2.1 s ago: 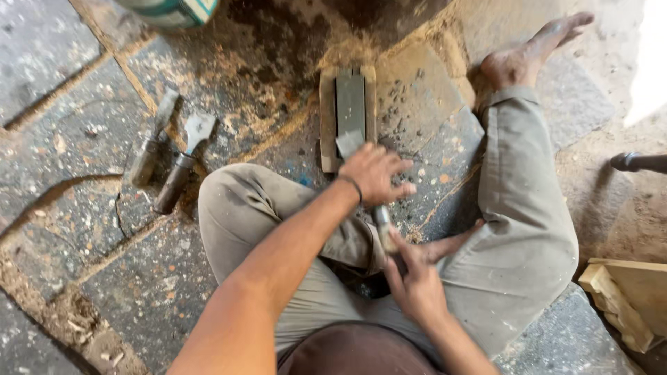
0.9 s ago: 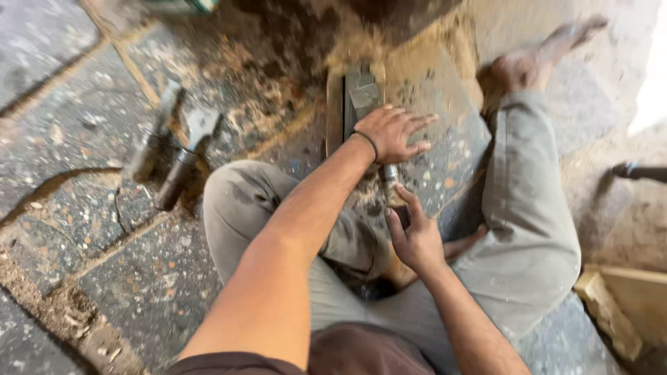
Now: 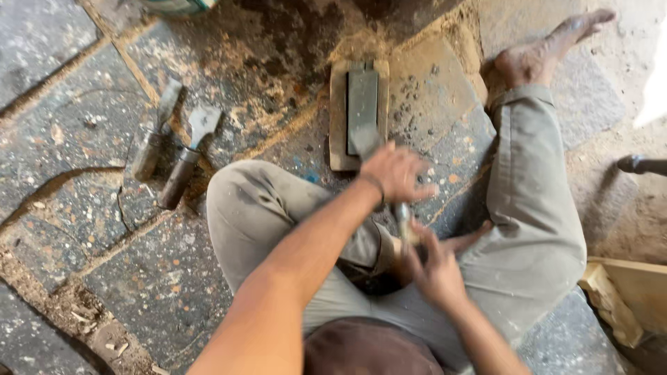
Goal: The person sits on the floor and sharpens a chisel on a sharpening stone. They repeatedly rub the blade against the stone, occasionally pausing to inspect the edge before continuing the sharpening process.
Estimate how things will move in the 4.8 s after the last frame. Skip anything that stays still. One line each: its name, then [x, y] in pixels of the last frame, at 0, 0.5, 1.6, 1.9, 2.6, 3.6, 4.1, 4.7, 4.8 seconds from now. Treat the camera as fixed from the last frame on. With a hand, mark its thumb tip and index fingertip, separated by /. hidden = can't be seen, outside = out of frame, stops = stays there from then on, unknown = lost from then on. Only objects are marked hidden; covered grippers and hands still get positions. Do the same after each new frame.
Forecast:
wide chisel with blue neck and wooden handle: [399, 208] [394, 196] [390, 175] [389, 221] [402, 184] [401, 186] [423, 185] [461, 276] [443, 227]
left hand: [432, 196]/[423, 169] [434, 185]/[425, 152] [429, 164]/[421, 141] [425, 198]/[411, 178] [445, 157]/[431, 137] [439, 172]/[422, 152] [458, 174]/[442, 147] [485, 318]/[482, 294] [419, 296]/[414, 270]
right hand: [403, 252]/[413, 224] [396, 242]/[407, 213] [390, 228]/[403, 200] [383, 264]/[399, 229] [419, 232]/[426, 205] [415, 238]/[426, 211] [440, 242]/[443, 212] [424, 257]/[432, 244] [427, 257]/[444, 233]

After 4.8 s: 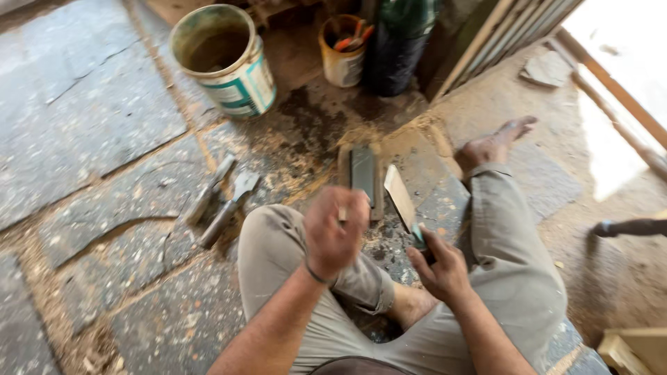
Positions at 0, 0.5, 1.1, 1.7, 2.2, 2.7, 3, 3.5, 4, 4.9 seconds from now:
wide chisel with blue neck and wooden handle: [416, 231] [408, 269] [411, 257] [399, 229] [395, 246] [383, 231] [383, 230] [408, 207] [394, 190] [395, 203]
left hand: [371, 210]/[371, 206] [372, 222]/[367, 223] [370, 239]/[373, 208] [336, 201]/[339, 181] [205, 57]/[200, 57] [220, 47]/[213, 49] [338, 165]/[340, 163] [394, 219]/[399, 191] [380, 196]/[388, 171] [382, 206]/[394, 185]
right hand: [408, 257]/[418, 237] [406, 277]/[413, 259] [405, 267]/[416, 248] [396, 240]/[406, 222] [386, 259]/[398, 242] [385, 247]/[384, 237] [390, 239]/[383, 229] [456, 238]/[460, 217] [431, 224]/[441, 211] [422, 244]/[431, 224]

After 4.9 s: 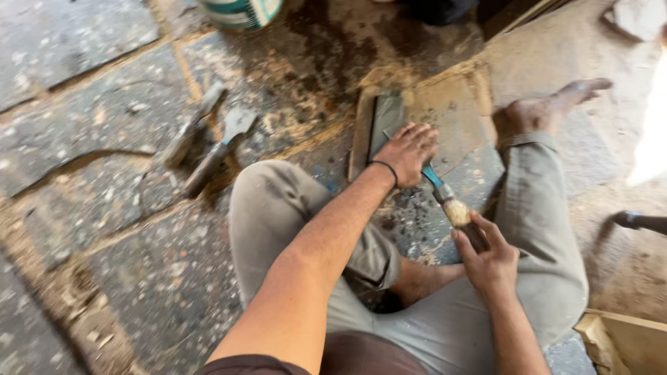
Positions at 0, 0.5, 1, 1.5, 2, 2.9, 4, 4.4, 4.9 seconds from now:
wide chisel with blue neck and wooden handle: [434, 180] [410, 214] [397, 216] [398, 218] [392, 229] [408, 211] [421, 212] [443, 196] [442, 213]
left hand: [415, 178]/[434, 152] [396, 202]/[427, 169] [392, 202]/[425, 168] [393, 203]/[422, 169] [389, 207]/[419, 176] [400, 194]/[423, 166] [405, 190]/[429, 155] [419, 188]/[440, 158] [423, 188]/[443, 164]
right hand: [457, 240]/[472, 218] [412, 261]/[421, 232] [402, 256]/[413, 232] [412, 256]/[413, 234] [407, 264]/[408, 246] [430, 255]/[433, 238] [455, 242]/[452, 229] [504, 229]/[496, 216] [492, 249]/[496, 228]

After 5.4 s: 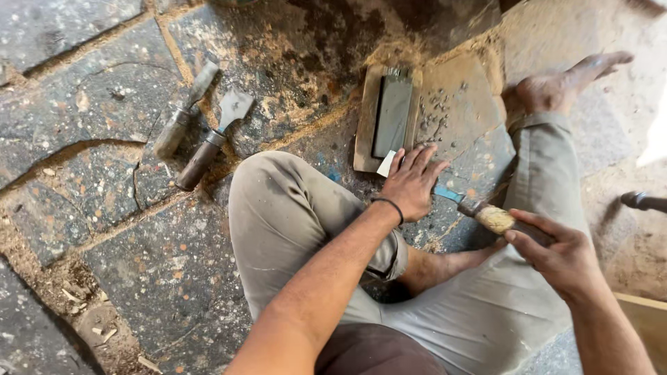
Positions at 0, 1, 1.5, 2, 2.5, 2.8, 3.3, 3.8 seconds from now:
wide chisel with blue neck and wooden handle: [451, 196] [455, 182] [464, 170] [459, 179] [457, 170] [460, 168] [462, 165] [459, 176]
left hand: [425, 182]/[447, 151] [435, 172]/[450, 142] [441, 169]/[458, 133] [441, 174]/[453, 138] [434, 162]/[457, 126] [438, 161]/[462, 136] [437, 160]/[458, 125] [435, 174]/[456, 136]
right hand: [513, 231]/[516, 210] [524, 218]/[530, 199] [524, 200]/[535, 182] [525, 212]/[535, 196] [521, 202]/[533, 184] [518, 211]/[530, 194] [521, 208]/[533, 189] [513, 223]/[523, 205]

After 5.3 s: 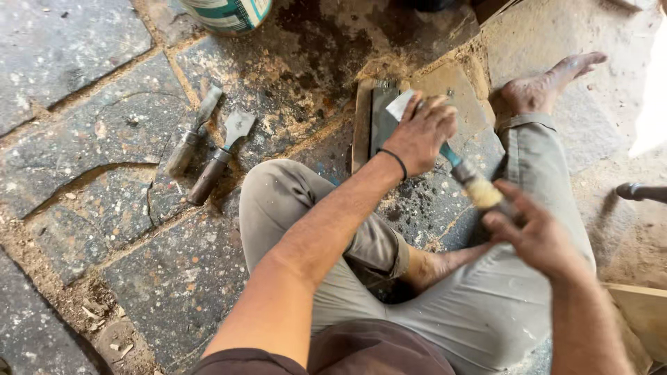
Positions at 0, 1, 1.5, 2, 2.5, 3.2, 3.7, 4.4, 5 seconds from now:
wide chisel with blue neck and wooden handle: [452, 157] [462, 270] [464, 268] [467, 275] [462, 268] [450, 261] [453, 261] [453, 254] [460, 251]
left hand: [427, 139]/[446, 136] [508, 211]/[498, 195] [486, 214]/[482, 189] [494, 280]/[510, 221] [498, 271]/[513, 224] [477, 243]/[501, 208] [484, 249]/[501, 216] [469, 229]/[477, 202] [493, 232]/[506, 201]
right hand: [488, 217]/[497, 186] [428, 289]/[420, 257] [436, 286]/[424, 254] [427, 267]/[460, 252] [414, 264]/[445, 255] [408, 263]/[434, 253] [409, 261]/[437, 252] stops

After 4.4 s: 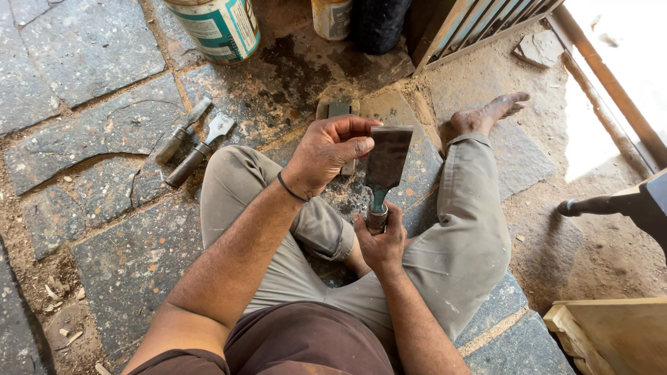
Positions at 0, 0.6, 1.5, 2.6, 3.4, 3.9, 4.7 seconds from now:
wide chisel with blue neck and wooden handle: [378, 194] [384, 191] [381, 195] [371, 187] [366, 189] [385, 190] [392, 164]
left hand: [369, 143]/[377, 127] [388, 145]/[398, 128] [381, 137]/[391, 123] [390, 148]/[381, 157] [387, 151]/[386, 151] [399, 155]/[395, 146] [408, 152]/[406, 127]
right hand: [357, 217]/[378, 207] [356, 218]/[376, 209] [362, 224]/[378, 205] [376, 198]/[374, 179] [370, 198]/[369, 176] [398, 201]/[391, 180] [409, 182]/[401, 162]

